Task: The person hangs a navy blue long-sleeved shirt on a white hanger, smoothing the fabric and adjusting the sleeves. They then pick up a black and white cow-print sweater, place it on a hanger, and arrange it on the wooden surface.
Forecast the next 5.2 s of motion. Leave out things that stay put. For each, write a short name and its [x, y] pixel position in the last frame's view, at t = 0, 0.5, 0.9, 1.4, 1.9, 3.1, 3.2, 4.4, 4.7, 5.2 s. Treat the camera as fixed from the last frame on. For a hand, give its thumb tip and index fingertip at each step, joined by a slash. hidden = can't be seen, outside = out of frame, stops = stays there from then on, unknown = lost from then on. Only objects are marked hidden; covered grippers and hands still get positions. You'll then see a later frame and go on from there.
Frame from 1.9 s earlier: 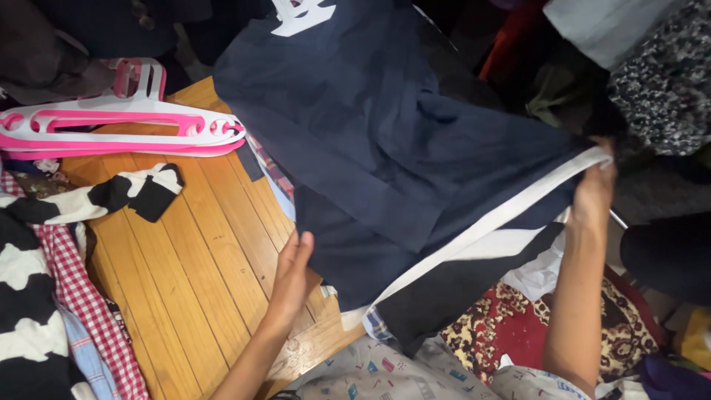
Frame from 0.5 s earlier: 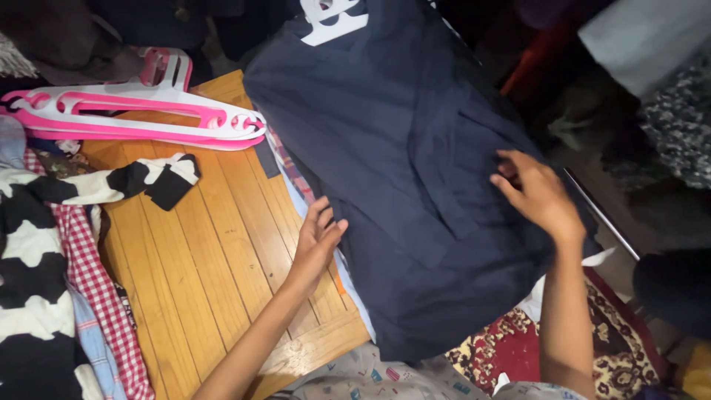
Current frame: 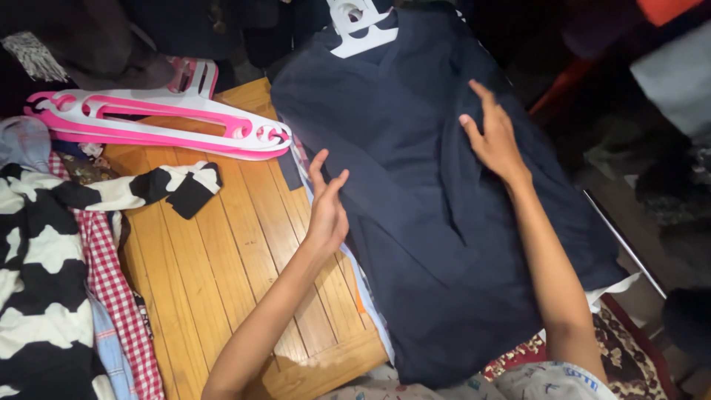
navy blue long-sleeved shirt: [428, 194] [427, 190] [429, 181] [427, 161] [429, 167] [444, 209] [444, 210] [415, 225] [409, 250] [259, 268]
left hand: [342, 171]/[326, 151] [326, 171]/[311, 158] [332, 130]/[320, 115] [338, 112]/[311, 86] [332, 97]/[307, 79] [423, 288]/[423, 265] [401, 272]/[396, 248] [414, 374]/[414, 368] outside/[431, 389] [408, 398]/[420, 382]
right hand: [467, 118]/[472, 82] [494, 115]/[501, 102] [426, 86]/[437, 67] [407, 54]/[432, 31] [408, 59]/[429, 34] [453, 208]/[446, 199] [470, 197]/[463, 197] [413, 269]/[409, 233] [416, 261]/[409, 235] [400, 246]/[398, 215]

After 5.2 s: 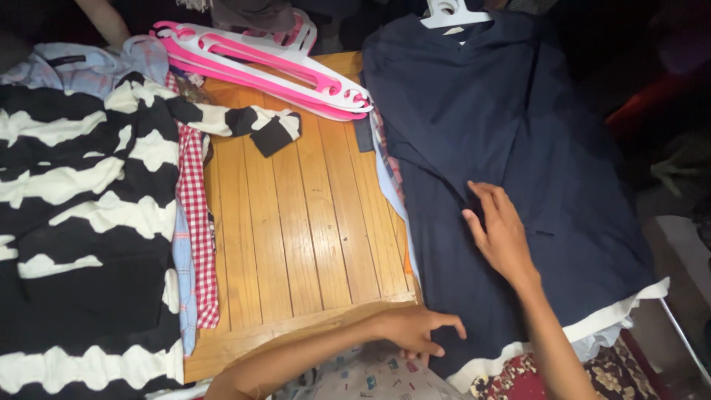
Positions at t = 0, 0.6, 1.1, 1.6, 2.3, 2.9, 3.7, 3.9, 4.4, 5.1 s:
black and white cow-print sweater: [89, 228] [89, 228] [39, 276] [63, 257] [41, 267] [73, 259] [243, 229] [281, 224] [327, 230] [315, 239]
left hand: [450, 354]/[460, 345] [269, 239]/[273, 222] [180, 284]/[150, 274] [163, 305]/[142, 299] [158, 281]/[135, 272] [142, 270]/[126, 274] [166, 249]/[111, 255] [215, 241]/[176, 225] [307, 248]/[289, 231] [253, 222]/[227, 210]
right hand: [467, 213]/[470, 185] [386, 205]/[383, 173] [282, 186]/[272, 160] [275, 153]/[269, 134] [175, 202]/[182, 209] [199, 180]/[203, 175] [346, 144]/[338, 145] [381, 136]/[366, 136] [384, 171]/[389, 155] [360, 162]/[358, 137]

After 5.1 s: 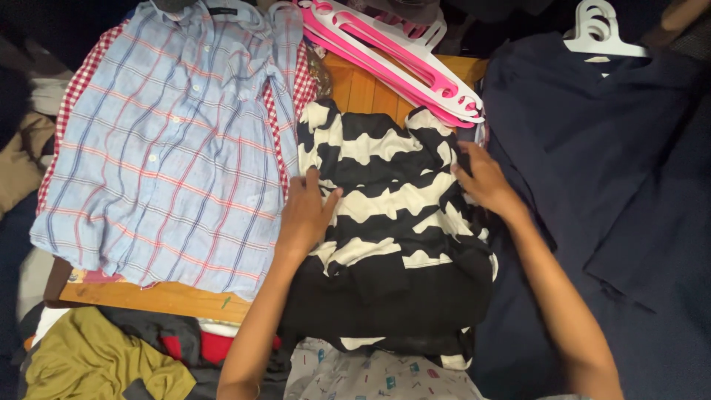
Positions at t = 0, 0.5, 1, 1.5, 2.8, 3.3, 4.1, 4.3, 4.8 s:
black and white cow-print sweater: [389, 228] [389, 234] [390, 208] stops
left hand: [340, 194]/[319, 177] [332, 179]/[332, 137] [325, 144]/[315, 102] [353, 204]/[333, 170] [365, 211]/[345, 175] [347, 201]/[360, 189] [292, 206]/[278, 179] [333, 243]/[326, 221] [396, 318]/[407, 251]
right hand: [453, 166]/[459, 140] [453, 179]/[449, 130] [492, 142]/[494, 107] [428, 202]/[417, 178] [448, 211]/[442, 188] [473, 226]/[482, 192] [481, 223]/[505, 188] [479, 227]/[506, 189] [466, 243]/[460, 210]

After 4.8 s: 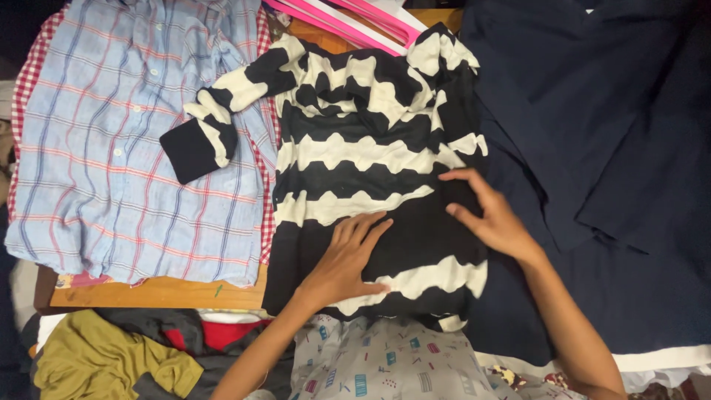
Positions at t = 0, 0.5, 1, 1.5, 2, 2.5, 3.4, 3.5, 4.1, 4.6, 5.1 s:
black and white cow-print sweater: [372, 183] [387, 179] [388, 165] [383, 165] [372, 168] stops
white plastic hanger: [372, 9] [372, 9] [372, 9] [372, 9] [372, 9] [372, 9] [371, 0] outside outside outside [409, 12]
left hand: [387, 289]/[392, 221] [319, 219]/[332, 192] [294, 134]/[303, 120] [308, 151]/[311, 151] [295, 202]/[308, 186] [341, 177]/[336, 164] [353, 168]/[348, 160] stops
right hand: [450, 207]/[442, 173] [483, 152]/[486, 129] [483, 84]/[483, 72] [477, 145]/[454, 121] [491, 176]/[473, 168] [436, 139]/[430, 129] [431, 37]/[426, 29] [429, 38]/[426, 30] [428, 24]/[420, 19] outside [478, 40]/[476, 28]

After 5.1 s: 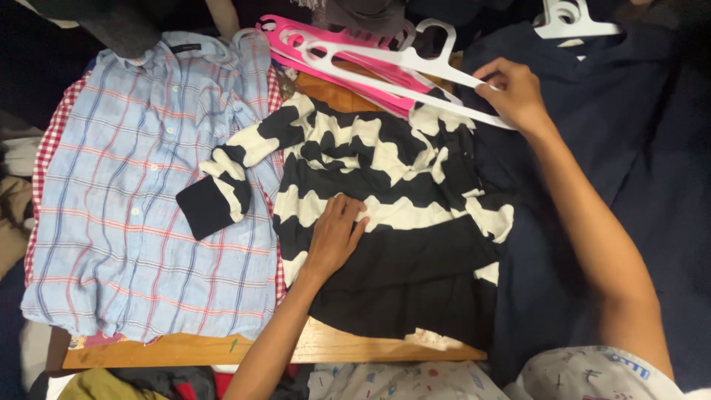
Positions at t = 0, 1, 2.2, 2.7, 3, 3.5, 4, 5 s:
black and white cow-print sweater: [383, 217] [384, 215] [395, 223] [392, 234] [392, 230] [394, 227] [402, 216] [393, 221]
white plastic hanger: [413, 67] [447, 231] [433, 263] [475, 232] [482, 219] [485, 205] stops
left hand: [367, 217]/[363, 210] [401, 286]/[410, 244] [407, 243]/[423, 215] [415, 292]/[435, 264] [431, 317]/[441, 284] [364, 191]/[377, 170] [382, 104]/[395, 83] [368, 161]/[361, 169]
right hand: [480, 89]/[477, 78] [507, 232]/[509, 215] [468, 254]/[471, 241] [466, 220]/[469, 205] [467, 209]/[475, 191] [467, 211]/[466, 182] stops

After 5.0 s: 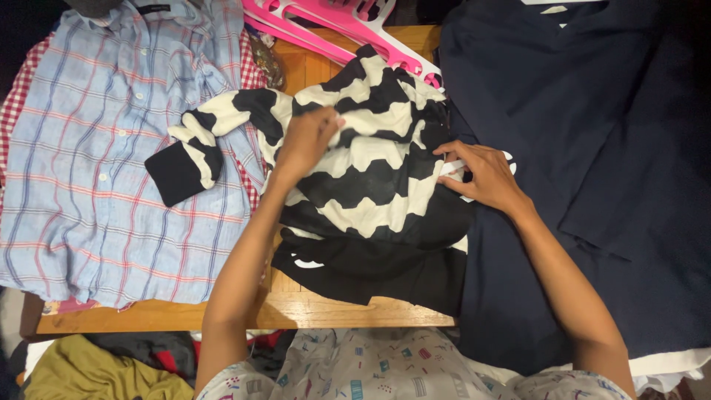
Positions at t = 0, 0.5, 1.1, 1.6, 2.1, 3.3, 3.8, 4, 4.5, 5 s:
left hand: [340, 125]/[335, 134] [354, 116]/[353, 110] [365, 167]/[341, 168] [366, 172]/[353, 188] [417, 235]/[397, 243] [340, 133]/[340, 108] [317, 92]/[330, 75] [371, 137]/[375, 135] [396, 165]/[394, 172] [419, 221]/[424, 220]
right hand: [439, 179]/[436, 151] [439, 182]/[437, 153] [436, 183]/[435, 156] [437, 184]/[434, 155] [437, 182]/[434, 152] [435, 184]/[431, 171] [437, 181]/[429, 170] [435, 183]/[430, 168] [432, 188]/[424, 161] [431, 183]/[429, 152]

